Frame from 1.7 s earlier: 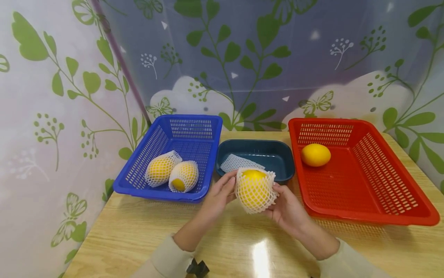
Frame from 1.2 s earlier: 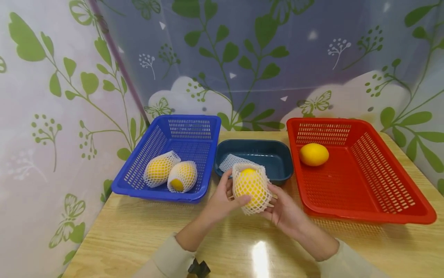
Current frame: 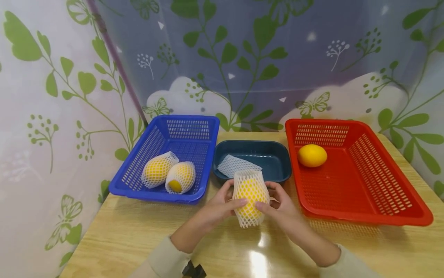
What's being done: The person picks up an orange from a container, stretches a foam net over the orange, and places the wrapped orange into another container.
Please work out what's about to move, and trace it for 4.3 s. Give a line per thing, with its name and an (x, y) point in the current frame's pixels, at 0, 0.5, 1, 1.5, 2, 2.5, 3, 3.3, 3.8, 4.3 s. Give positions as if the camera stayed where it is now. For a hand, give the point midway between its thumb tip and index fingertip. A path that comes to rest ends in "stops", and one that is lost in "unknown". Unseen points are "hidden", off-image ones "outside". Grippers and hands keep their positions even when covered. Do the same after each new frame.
orange in white foam net: (250, 198) (251, 197) (252, 200) (252, 200) (248, 201) (246, 200) (236, 185) (212, 165) (167, 133) (170, 128)
left hand: (244, 187) (241, 187) (244, 188) (245, 189) (240, 190) (241, 188) (230, 173) (208, 158) (165, 126) (172, 123)
right hand: (256, 190) (258, 188) (260, 190) (259, 191) (254, 192) (252, 189) (250, 171) (239, 161) (209, 165) (197, 172)

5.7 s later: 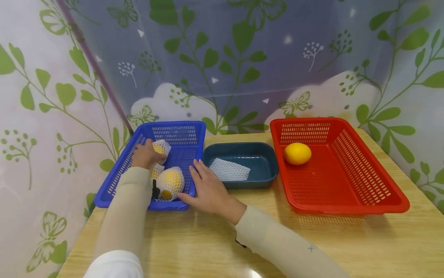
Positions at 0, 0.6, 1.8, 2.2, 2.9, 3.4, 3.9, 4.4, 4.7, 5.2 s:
orange: (297, 154) (297, 154) (297, 154) (297, 154) (297, 154) (297, 154) (295, 153) (295, 155) (293, 154) (301, 136)
left hand: (160, 148) (158, 136) (228, 135) (260, 154) (283, 175) (289, 181) stops

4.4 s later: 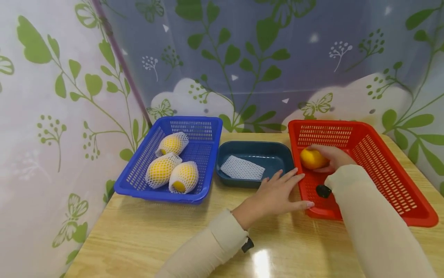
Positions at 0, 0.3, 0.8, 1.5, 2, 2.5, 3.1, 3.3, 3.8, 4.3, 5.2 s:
orange: (314, 158) (313, 156) (323, 139) (315, 128) (290, 161) (268, 189) (259, 200) (257, 200) (254, 209) (253, 216) (253, 219)
left hand: (305, 186) (305, 186) (304, 186) (283, 164) (264, 153) (261, 172) (260, 188) (257, 189) (253, 197) (250, 206) (250, 207)
right hand: (305, 148) (305, 147) (316, 133) (310, 121) (286, 156) (267, 186) (258, 196) (258, 194) (255, 201) (252, 208) (255, 207)

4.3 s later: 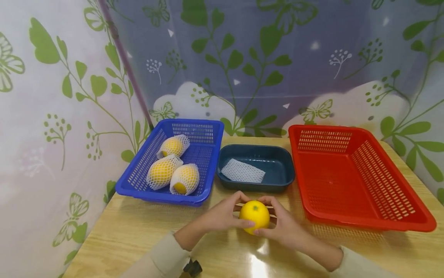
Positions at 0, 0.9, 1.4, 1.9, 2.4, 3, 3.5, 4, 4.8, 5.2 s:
white foam net: (243, 171) (243, 171) (243, 171) (243, 171) (243, 171) (240, 171) (240, 171) (247, 165) (247, 160) (255, 166)
left hand: (251, 209) (251, 210) (252, 211) (252, 211) (252, 212) (252, 211) (252, 211) (252, 212) (251, 212) (244, 199)
right hand: (253, 210) (255, 209) (259, 162) (253, 149) (250, 164) (252, 171) (255, 172) (256, 158) (272, 158) (279, 167)

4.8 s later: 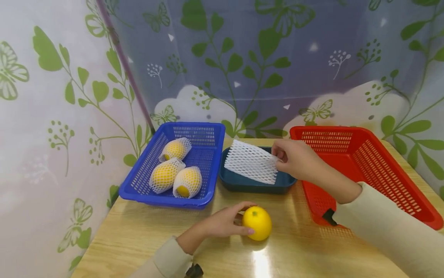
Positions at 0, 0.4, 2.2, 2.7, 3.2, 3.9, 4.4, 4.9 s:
white foam net: (252, 161) (259, 167) (244, 205) (248, 193) (258, 194) (258, 214) stops
left hand: (254, 213) (247, 200) (246, 191) unknown
right hand: (274, 159) (281, 167) (260, 177) (262, 182) (265, 187) (269, 207) (270, 213) (268, 214)

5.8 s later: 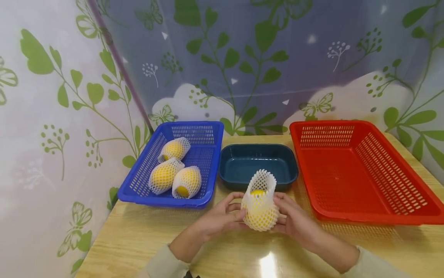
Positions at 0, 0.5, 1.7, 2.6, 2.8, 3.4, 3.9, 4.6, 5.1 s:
orange: (261, 210) (265, 206) (261, 207) (260, 204) (259, 205) (267, 202) (262, 202) (262, 203) (266, 206)
left hand: (247, 201) (249, 192) (245, 193) (244, 190) (244, 189) (247, 196) (245, 191) (246, 192) (247, 196)
right hand: (269, 193) (271, 188) (270, 187) (271, 190) (270, 191) (272, 183) (270, 189) (269, 191) (272, 189)

